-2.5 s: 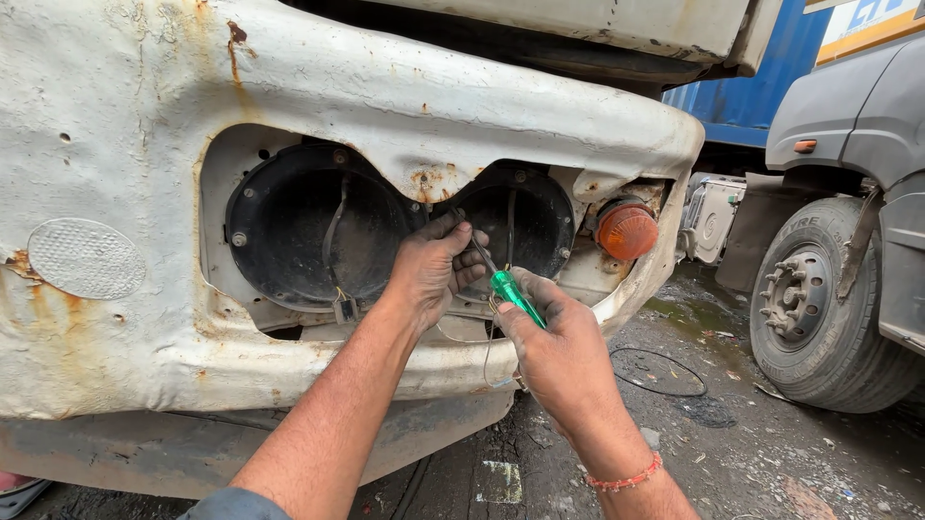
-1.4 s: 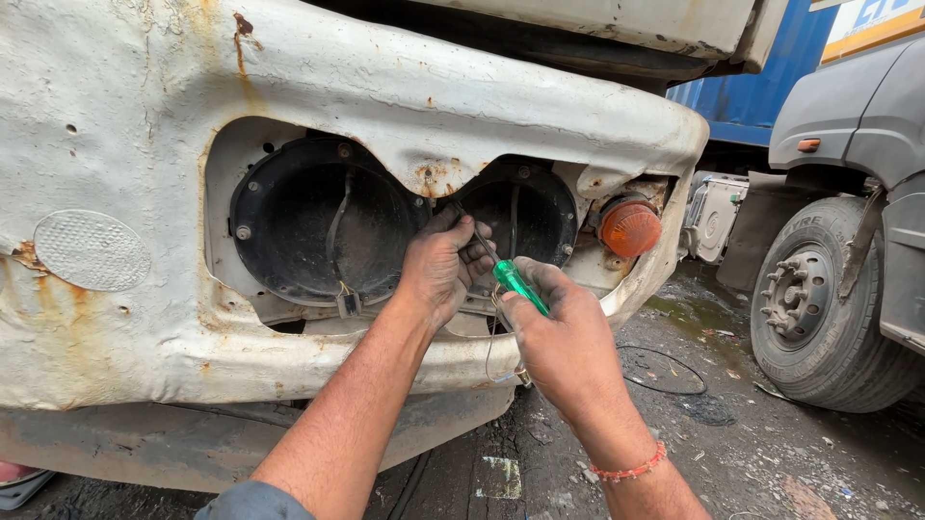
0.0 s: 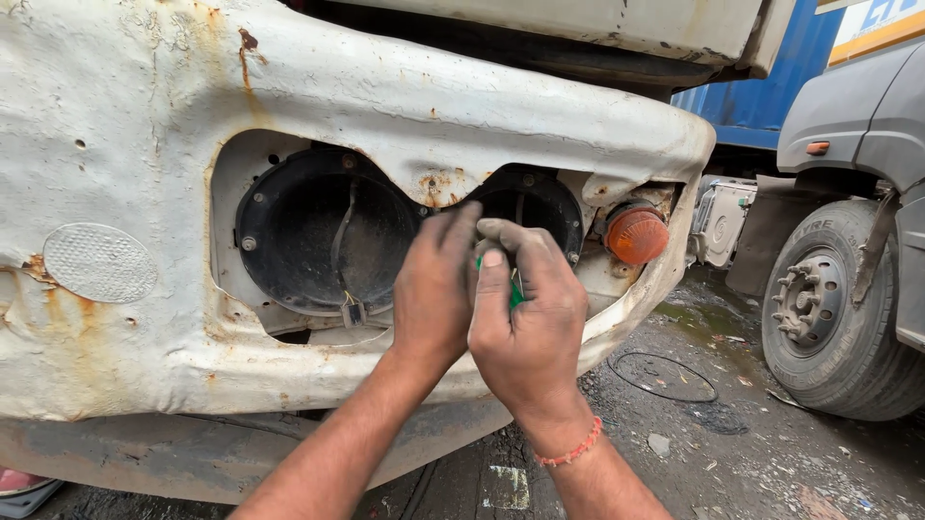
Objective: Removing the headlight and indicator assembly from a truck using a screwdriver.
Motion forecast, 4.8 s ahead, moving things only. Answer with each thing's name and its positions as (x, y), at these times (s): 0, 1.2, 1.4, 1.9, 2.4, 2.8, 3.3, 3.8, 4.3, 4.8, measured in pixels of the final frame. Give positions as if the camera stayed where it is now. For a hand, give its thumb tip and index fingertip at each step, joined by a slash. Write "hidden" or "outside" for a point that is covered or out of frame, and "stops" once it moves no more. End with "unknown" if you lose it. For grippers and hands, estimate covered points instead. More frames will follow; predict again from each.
green-handled screwdriver: (513, 289) hidden hidden hidden hidden (460, 287) (408, 329) (424, 323) (434, 288) (444, 251)
left hand: (473, 248)/(466, 219) (475, 237)/(462, 252) (481, 248)/(466, 243) (494, 263)/(487, 241) (464, 260)/(471, 244) (464, 246)/(464, 225) (445, 241)/(442, 216) (452, 252)/(443, 226) (444, 245)/(450, 226) (447, 255)/(456, 233)
right hand: (491, 255)/(487, 226) (452, 225)/(435, 212) (411, 302)/(401, 292) (466, 239)/(457, 223) (397, 257)/(391, 256) (415, 271)/(425, 255) (369, 322)/(365, 311) (373, 331)/(401, 331) (384, 338)/(377, 327) (385, 333)/(364, 322)

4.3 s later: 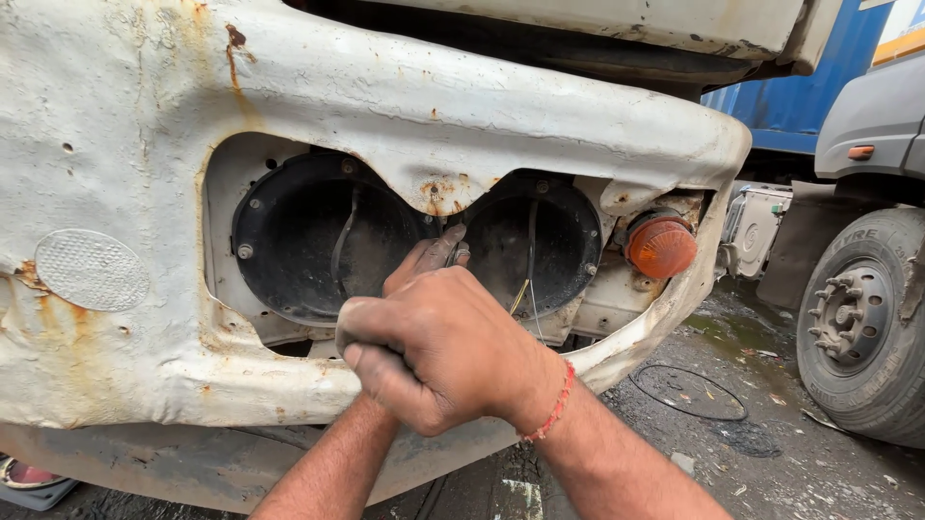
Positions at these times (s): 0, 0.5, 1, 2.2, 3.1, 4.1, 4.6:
green-handled screwdriver: (432, 309) (443, 273) hidden (442, 285) (407, 346) (550, 449) (519, 400)
left hand: (449, 263)/(456, 243) (452, 273)/(462, 251) (460, 274)/(456, 258) (486, 316)/(477, 325) (472, 287)/(462, 294) (502, 305)/(490, 312) (499, 314)/(496, 322)
right hand: (381, 359)/(374, 348) (382, 355)/(360, 344) (366, 362)/(352, 348) (392, 344)/(390, 328) (371, 319)/(385, 295) (589, 473)/(575, 435) (519, 419)/(535, 394)

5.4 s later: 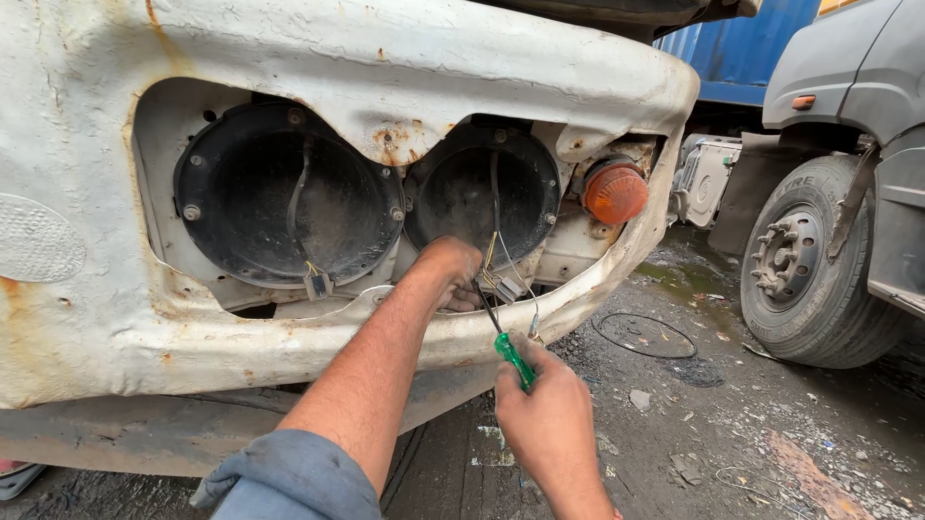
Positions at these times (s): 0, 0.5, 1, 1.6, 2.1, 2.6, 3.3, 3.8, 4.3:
left hand: (484, 269)/(483, 281) (495, 323)/(509, 346) (504, 303)/(523, 312) (497, 300)/(520, 307) (502, 302)/(525, 313) (501, 300)/(523, 310) (513, 307)/(526, 321) (512, 311)/(518, 323) (515, 298)/(521, 312)
right hand: (503, 366)/(519, 341) (513, 345)/(497, 334) (513, 357)/(516, 322) (511, 355)/(513, 332) (511, 362)/(522, 340) (509, 366)/(531, 329) (500, 355)/(502, 335) (506, 357)/(507, 339) (509, 357)/(508, 339)

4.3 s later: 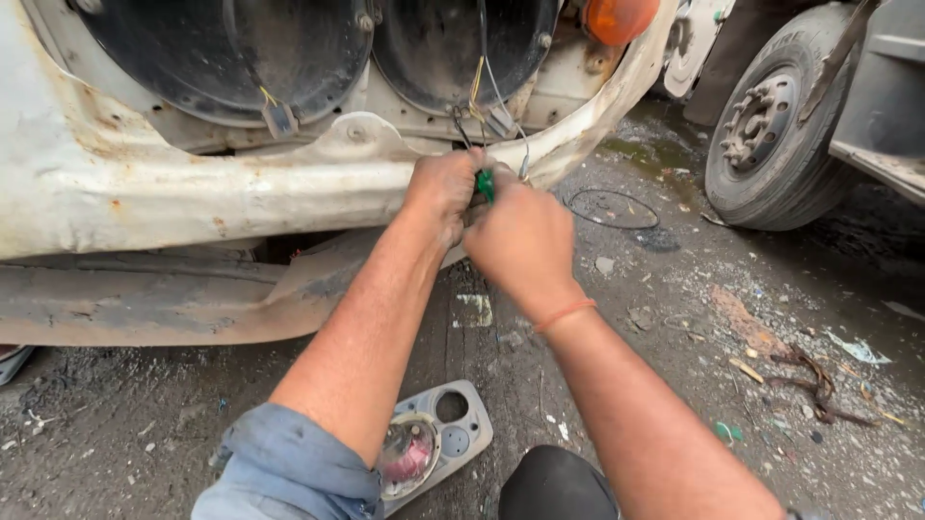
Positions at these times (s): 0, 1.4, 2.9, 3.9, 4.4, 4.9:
green-handled screwdriver: (484, 179) (483, 179) (489, 185) (480, 180) (484, 180) (466, 177)
left hand: (484, 145)/(490, 161) (472, 141)/(492, 157) (470, 146)/(492, 158) (477, 142)/(484, 163) (473, 145)/(484, 167) (465, 140)/(485, 160)
right hand: (477, 204)/(476, 188) (480, 193)/(479, 188) (502, 186)/(486, 200) (473, 201)/(495, 167) (481, 201)/(489, 174) (467, 206)/(480, 170)

